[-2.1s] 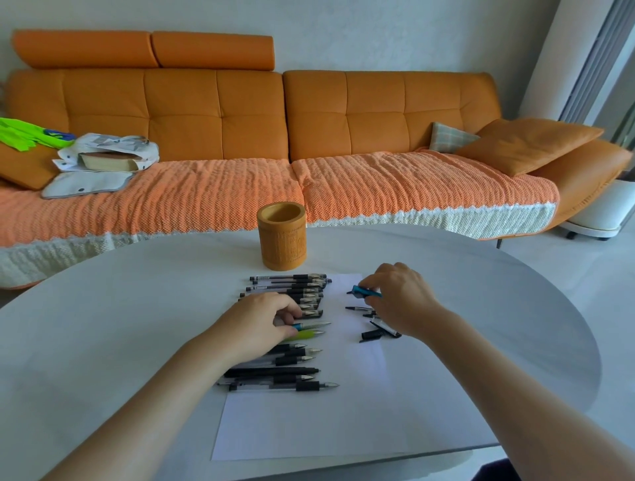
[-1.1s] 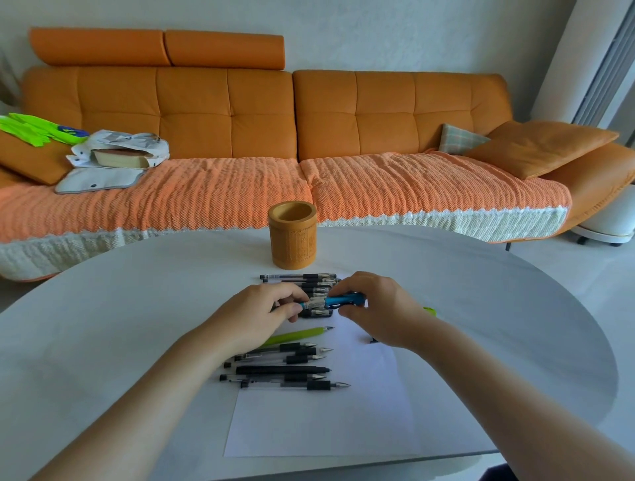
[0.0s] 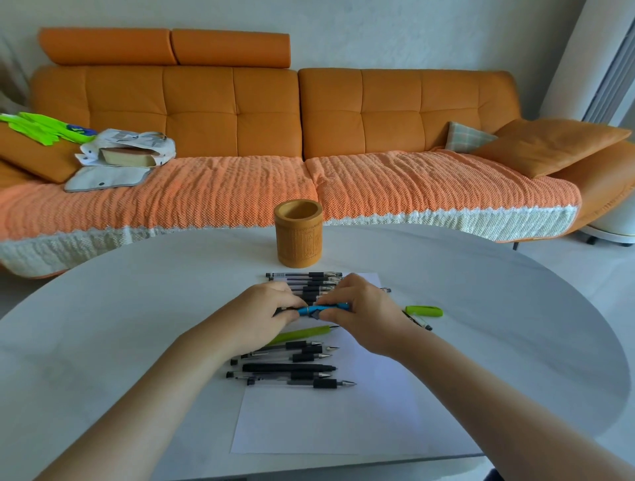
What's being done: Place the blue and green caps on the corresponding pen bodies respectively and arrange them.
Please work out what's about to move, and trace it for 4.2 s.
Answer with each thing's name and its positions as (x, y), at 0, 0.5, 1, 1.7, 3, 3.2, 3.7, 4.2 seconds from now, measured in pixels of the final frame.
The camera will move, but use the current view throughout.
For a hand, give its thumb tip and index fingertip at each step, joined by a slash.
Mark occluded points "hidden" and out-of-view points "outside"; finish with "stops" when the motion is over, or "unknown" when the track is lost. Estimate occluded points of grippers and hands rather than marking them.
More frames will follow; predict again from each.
blue pen body: (296, 311) (296, 318) (316, 317) stops
green pen body: (297, 335) (297, 335) (305, 329) (356, 315) (321, 304) (316, 310) (306, 316) (299, 324)
green pen cap: (424, 310) (424, 310) (424, 310) (424, 310) (366, 301) (354, 307) (324, 317) (329, 322)
left hand: (300, 309)/(314, 306) (287, 321)/(291, 315) (313, 332)/(313, 317) (352, 312)/(352, 313) (325, 304)/(327, 304) (320, 310)/(326, 310) (311, 319)/(319, 316) (297, 326)/(308, 319)
right hand: (321, 307)/(314, 298) (316, 314)/(317, 304) (324, 326)/(324, 323) (432, 294)/(410, 289) (349, 304)/(344, 297) (338, 308)/(331, 302) (328, 311)/(317, 316) (320, 326)/(313, 312)

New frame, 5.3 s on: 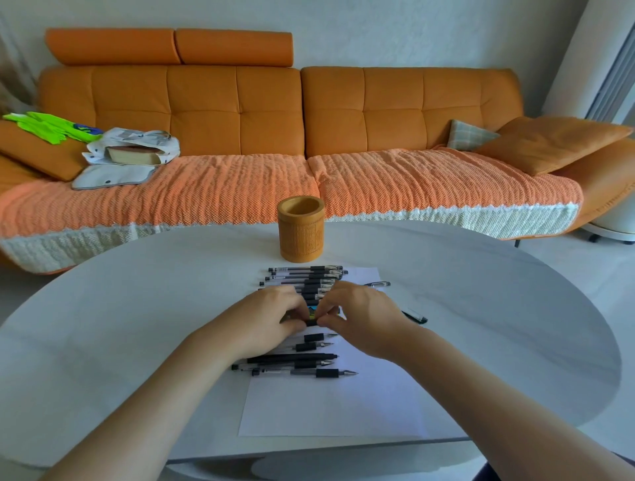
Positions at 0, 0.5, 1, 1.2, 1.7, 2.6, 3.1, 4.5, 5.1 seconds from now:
clear gel pen with black grip: (298, 327) (319, 297) (312, 296) (311, 296) (311, 299) (296, 315) (306, 325) stops
clear gel pen with black grip: (301, 338) (301, 338) (301, 338) (301, 338) (301, 338) (301, 338) (297, 332) (326, 296) (314, 305)
clear pen cap with black clip: hidden (375, 300) (354, 286) (351, 288) (341, 294) (320, 312) hidden (329, 325) (329, 325)
clear pen cap with black clip: hidden hidden hidden hidden hidden hidden hidden (382, 292) (351, 301)
left hand: (307, 322)/(310, 320) (327, 294)/(331, 295) (319, 294)/(326, 291) (315, 294)/(322, 292) (318, 297)/(323, 300) (299, 320)/(306, 306) (301, 330)/(303, 328) (328, 294)/(338, 285) (317, 302)/(330, 299)
right hand: (317, 313)/(315, 312) (389, 293)/(384, 304) (363, 283)/(357, 284) (360, 283)/(351, 285) (345, 291)/(338, 299) (320, 306)/(314, 307) (319, 318)/(319, 314) (383, 287)/(379, 284) (345, 304)/(340, 295)

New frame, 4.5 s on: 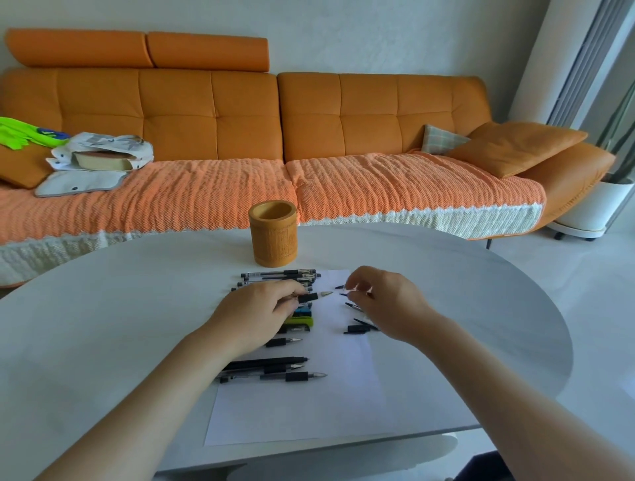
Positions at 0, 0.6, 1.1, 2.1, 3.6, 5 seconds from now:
clear gel pen with black grip: (293, 300) (281, 309) (275, 313) (265, 337) (274, 335) (274, 335)
clear gel pen with black grip: (265, 343) (265, 343) (265, 343) (265, 343) (278, 301) (266, 315)
clear pen cap with black clip: (350, 294) (319, 304) (306, 310) (291, 333) (297, 334) (297, 334)
clear pen cap with black clip: (364, 322) hidden hidden hidden (339, 289) (296, 311)
left hand: (297, 298)/(308, 288) (285, 306)/(299, 303) (278, 310)/(277, 326) (268, 344)/(268, 331) (284, 297)/(294, 292) (272, 314)/(285, 310)
right hand: (352, 289)/(348, 286) (313, 307)/(309, 298) (302, 311)/(296, 306) (284, 327)/(289, 325) (339, 292)/(338, 286) (298, 312)/(297, 321)

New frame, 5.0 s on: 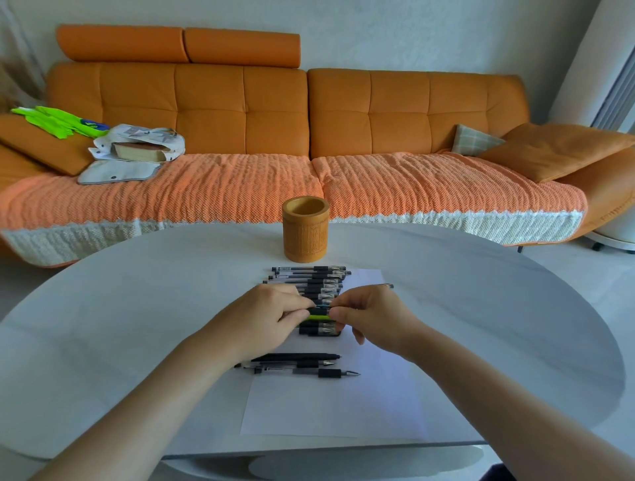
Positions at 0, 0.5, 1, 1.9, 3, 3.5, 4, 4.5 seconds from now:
clear gel pen with black grip: (303, 310) (297, 339) (305, 340) (305, 340) hidden hidden hidden hidden
solid black pen body: (295, 357) (295, 357) (301, 357) (319, 307) (308, 310) (306, 309) (306, 310) (306, 302)
black pen cap: (390, 331) (390, 331) (390, 331) (390, 331) (367, 308) (352, 306) (346, 307) (330, 302)
clear pen cap with black clip: (331, 308) (329, 336) (330, 337) (331, 338) hidden hidden hidden hidden
left hand: (306, 310)/(320, 306) (296, 338)/(304, 326) (302, 353)/(305, 343) (329, 305)/(333, 305) (315, 310)/(314, 313) (309, 308)/(310, 317) (312, 310)/(318, 312) (310, 304)/(319, 300)
right hand: (333, 309)/(331, 318) (322, 341)/(330, 333) (323, 353)/(322, 350) (397, 317)/(388, 313) (359, 308)/(355, 306) (343, 307)/(338, 303) (337, 308)/(331, 308) (335, 300)/(329, 306)

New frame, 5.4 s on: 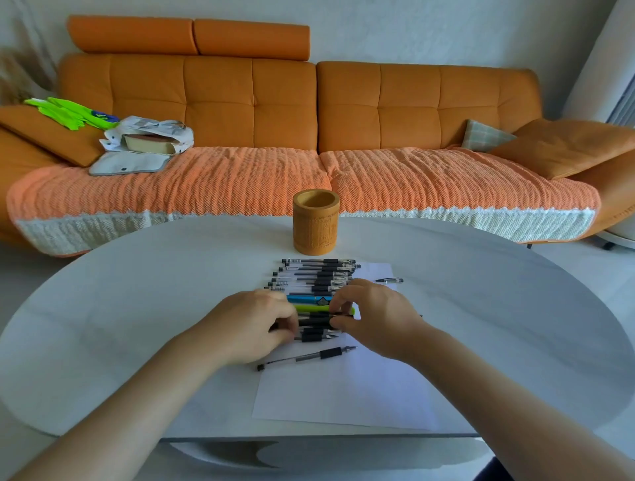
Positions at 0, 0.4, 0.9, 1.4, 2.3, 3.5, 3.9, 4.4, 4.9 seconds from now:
clear gel pen with black grip: (300, 338) (300, 338) (300, 338) (300, 338) (300, 338) (300, 338) (315, 308) (318, 276) (315, 281)
clear gel pen with black grip: (307, 357) (306, 354) (331, 305) (325, 292) (315, 298) (301, 348) stops
clear pen cap with black clip: (404, 317) (404, 317) (404, 317) (387, 295) (354, 299) (343, 347) stops
clear pen cap with black clip: (390, 281) (390, 281) (390, 281) (390, 281) (390, 281) (390, 281) (390, 281) (375, 282) (364, 273)
left hand: (297, 333)/(297, 329) (306, 353)/(304, 344) (329, 305)/(327, 309) (322, 289)/(328, 293) (321, 297)/(324, 296) (307, 334)/(307, 323) (318, 306)/(317, 304) (316, 275)/(318, 277) (315, 279)/(323, 275)
right hand: (329, 315)/(329, 310) (335, 324)/(328, 322) (409, 310)/(393, 303) (385, 294)/(376, 294) (346, 303)/(342, 301) (339, 338)/(345, 325) (391, 279)/(373, 262) (378, 276)/(364, 275) (363, 270)/(356, 251)

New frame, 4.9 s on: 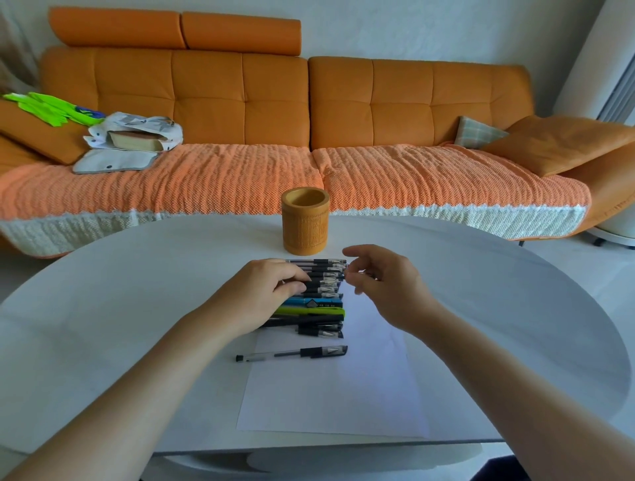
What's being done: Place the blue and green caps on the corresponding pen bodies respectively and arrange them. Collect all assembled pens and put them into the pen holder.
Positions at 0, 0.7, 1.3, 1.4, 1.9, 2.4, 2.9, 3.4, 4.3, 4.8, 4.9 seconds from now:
clear gel pen with black grip: (301, 285) (302, 292) (299, 297) (295, 307) (276, 337) hidden hidden hidden hidden hidden hidden
clear pen cap with black clip: (353, 275) (332, 291) (328, 297) (328, 308) hidden hidden hidden hidden hidden hidden hidden
bundle of black pens: hidden hidden hidden hidden hidden (302, 341) (301, 338) (303, 310) (326, 149) (309, 186) (309, 191)
left hand: (303, 282)/(311, 277) (307, 289)/(317, 286) (307, 302)/(318, 288) (305, 313)/(313, 300) (289, 364)/(292, 323) (293, 352)/(294, 314) (301, 348)/(298, 321) (297, 319)/(295, 319) (278, 161)/(285, 160) (307, 166)/(316, 147) (304, 173)/(311, 152)
right hand: (353, 272)/(345, 251) (331, 287)/(328, 301) (320, 293)/(322, 300) (319, 303)/(322, 308) (308, 350)/(309, 314) (317, 354)/(314, 318) (318, 351)/(325, 327) (319, 319)/(313, 301) (323, 126)/(326, 121) (300, 178)/(295, 173) (301, 182)/(298, 180)

